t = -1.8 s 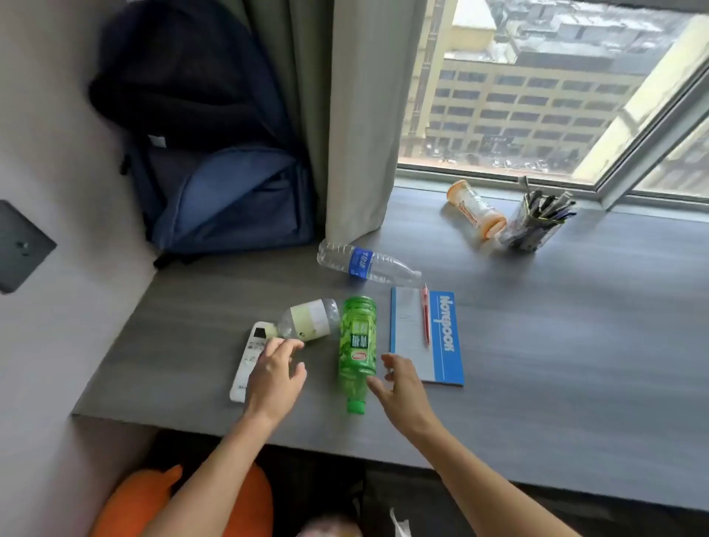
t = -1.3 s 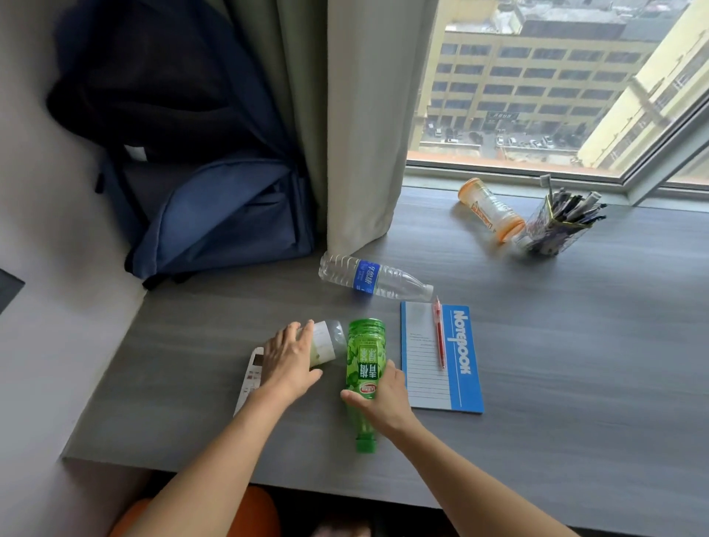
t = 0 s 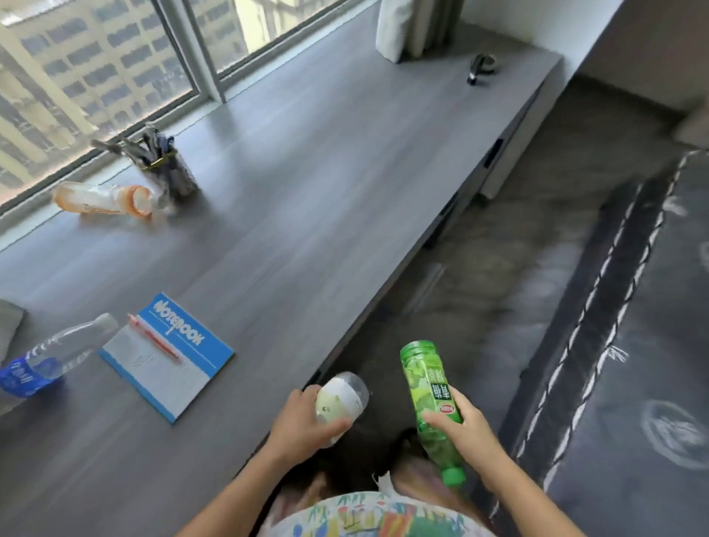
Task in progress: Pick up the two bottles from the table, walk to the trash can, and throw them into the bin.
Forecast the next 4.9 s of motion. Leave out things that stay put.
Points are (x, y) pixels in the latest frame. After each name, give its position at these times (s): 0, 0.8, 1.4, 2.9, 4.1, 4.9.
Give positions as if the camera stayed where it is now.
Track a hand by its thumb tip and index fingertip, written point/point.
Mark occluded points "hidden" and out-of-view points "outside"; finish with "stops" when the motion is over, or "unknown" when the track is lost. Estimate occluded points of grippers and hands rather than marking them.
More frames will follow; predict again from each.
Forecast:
green plastic bottle: (431, 407) (592, 421) (659, 314) outside outside outside
small clear bottle with pale green label: (337, 405) (445, 349) (548, 232) (639, 89) (687, 30) outside
left hand: (350, 420)/(330, 398) (453, 363)/(427, 349) (553, 242)/(530, 230) (647, 92)/(622, 90) (695, 32)/(677, 36) outside
right hand: (423, 418)/(428, 392) (581, 421)/(592, 421) (654, 307)/(660, 313) outside outside outside

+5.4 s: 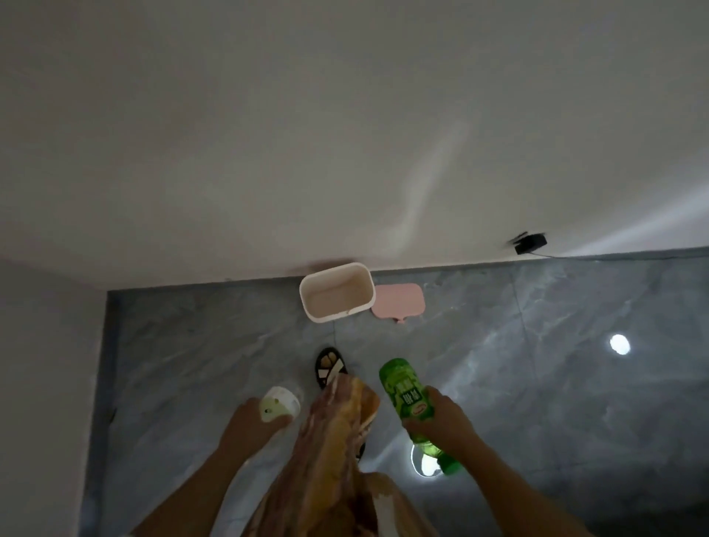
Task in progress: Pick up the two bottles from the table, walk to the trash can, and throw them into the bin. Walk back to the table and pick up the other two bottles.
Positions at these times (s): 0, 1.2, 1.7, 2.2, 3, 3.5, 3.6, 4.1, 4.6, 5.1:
green plastic bottle: (415, 411) (345, 291) (341, 293) (346, 298) (346, 298) (346, 298) hidden hidden hidden hidden
small clear bottle with pale green label: (275, 409) (322, 294) (322, 297) (317, 301) (317, 301) (317, 301) (317, 301) hidden hidden hidden
left hand: (293, 418)/(265, 408) (327, 290)/(314, 300) (327, 292)/(320, 298) (325, 300)/(328, 301) (335, 392)/(346, 397) outside outside outside outside outside
right hand: (401, 424)/(421, 395) (343, 300)/(347, 284) (349, 296)/(345, 285) (353, 299)/(347, 291) (407, 318)/(420, 327) (345, 378)/(356, 377) (315, 408)/(323, 409) (201, 517)/(212, 500) outside outside

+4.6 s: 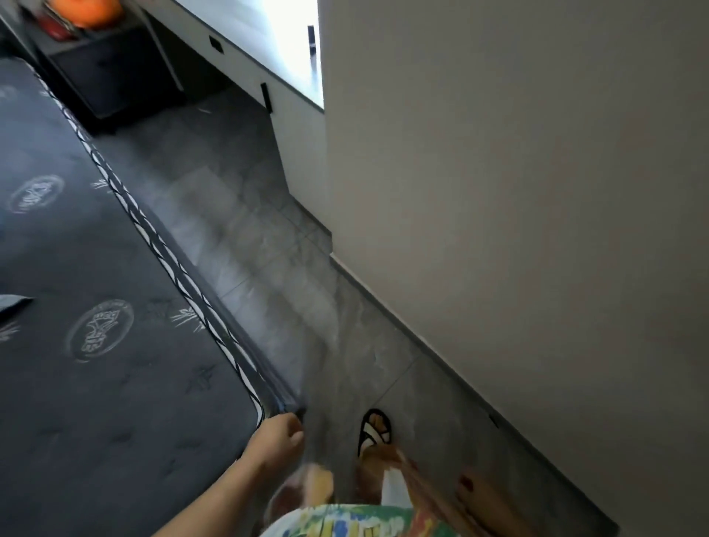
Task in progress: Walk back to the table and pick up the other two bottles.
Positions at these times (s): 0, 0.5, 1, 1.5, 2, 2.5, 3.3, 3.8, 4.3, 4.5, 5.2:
left hand: (297, 434)/(301, 438) (254, 387)/(257, 387) (217, 240)/(222, 243) (182, 181)/(181, 171) (137, 158)/(133, 146) (107, 62)/(111, 67) (81, 38)/(78, 28) outside outside outside outside
right hand: (457, 486)/(455, 493) (367, 306)/(373, 305) (337, 237)/(338, 239) (271, 148)/(276, 156) (214, 96)/(221, 102) (198, 76)/(203, 83) (145, 1)/(148, 8) outside outside outside outside

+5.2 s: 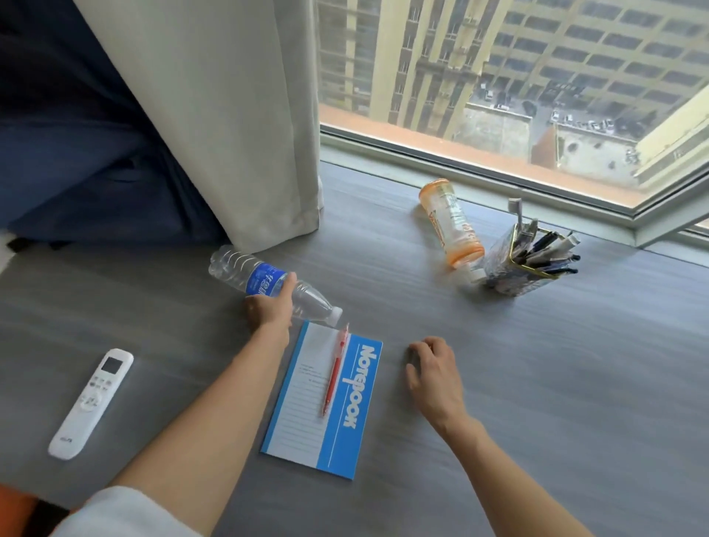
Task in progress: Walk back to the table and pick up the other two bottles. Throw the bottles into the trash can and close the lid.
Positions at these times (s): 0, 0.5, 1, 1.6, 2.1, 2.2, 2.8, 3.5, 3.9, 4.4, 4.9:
clear water bottle with blue label: (273, 286) (352, 279) (351, 272) (342, 324) (330, 476) (340, 509) outside outside outside outside outside
bottle with orange label: (452, 227) (452, 227) (446, 220) (425, 325) outside outside outside outside outside outside outside
left hand: (292, 273)/(267, 295) (370, 276)/(343, 282) (368, 270)/(340, 270) (358, 327)/(340, 322) (343, 509)/(345, 447) outside/(359, 475) outside outside outside outside outside
right hand: (413, 363)/(412, 350) (433, 294)/(436, 273) (444, 252)/(454, 211) (417, 360)/(447, 317) outside outside outside outside outside outside outside

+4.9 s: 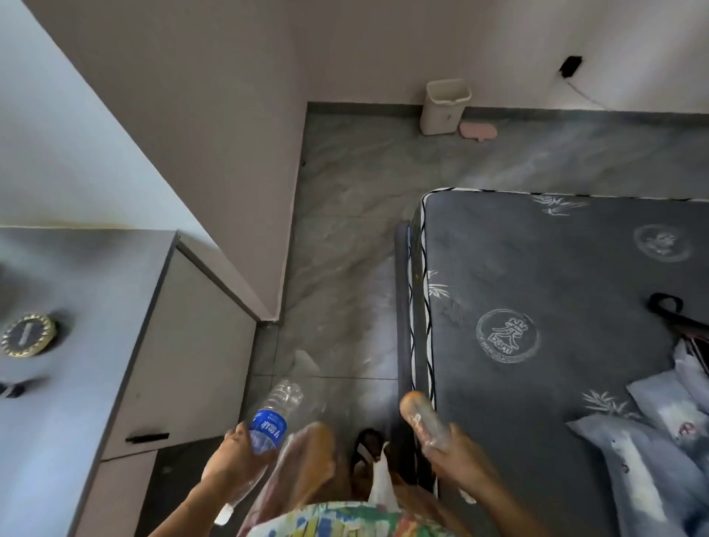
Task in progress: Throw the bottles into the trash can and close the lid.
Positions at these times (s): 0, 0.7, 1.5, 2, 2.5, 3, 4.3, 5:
clear water bottle with blue label: (264, 436) (284, 259) (311, 155) (336, 94) (400, 62) (419, 59) (435, 100) (432, 98)
bottle with orange label: (430, 428) (415, 272) (404, 157) (423, 115) (455, 114) (487, 78) (447, 108) (437, 124)
left hand: (275, 450)/(253, 434) (289, 248)/(270, 243) (321, 137)/(307, 139) (339, 79)/(335, 67) (407, 38)/(401, 41) (433, 35)/(421, 40) (443, 83)/(441, 86) (444, 80)/(436, 87)
right hand: (425, 449)/(439, 425) (399, 258)/(403, 261) (397, 129)/(412, 137) (414, 85)/(428, 94) (449, 79)/(461, 92) (487, 45)/(499, 56) (452, 92)/(454, 90) (440, 106)/(442, 107)

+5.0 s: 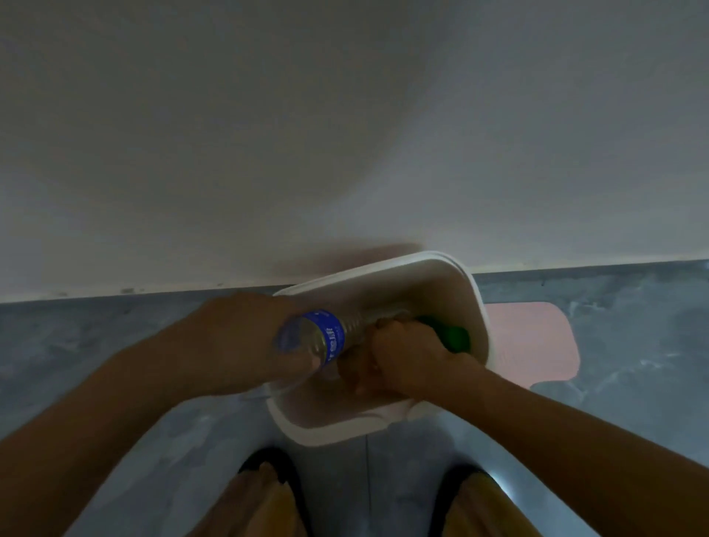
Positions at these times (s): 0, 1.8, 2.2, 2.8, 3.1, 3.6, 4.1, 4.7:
clear water bottle with blue label: (314, 339) (352, 318) (352, 318) (352, 318) hidden hidden hidden hidden
bottle with orange label: (363, 369) (373, 357) (373, 357) (373, 357) hidden hidden hidden hidden
pink trash can lid: (527, 343) (515, 347) (529, 332) (463, 313) (384, 359) (372, 342) (376, 338) (377, 329)
right hand: (354, 368)/(370, 349) (503, 387)/(526, 391) (538, 369)/(546, 374) (482, 436)/(526, 419) (399, 467)/(429, 436) (385, 439)/(403, 418) (399, 423)/(398, 410) (393, 411)/(391, 398)

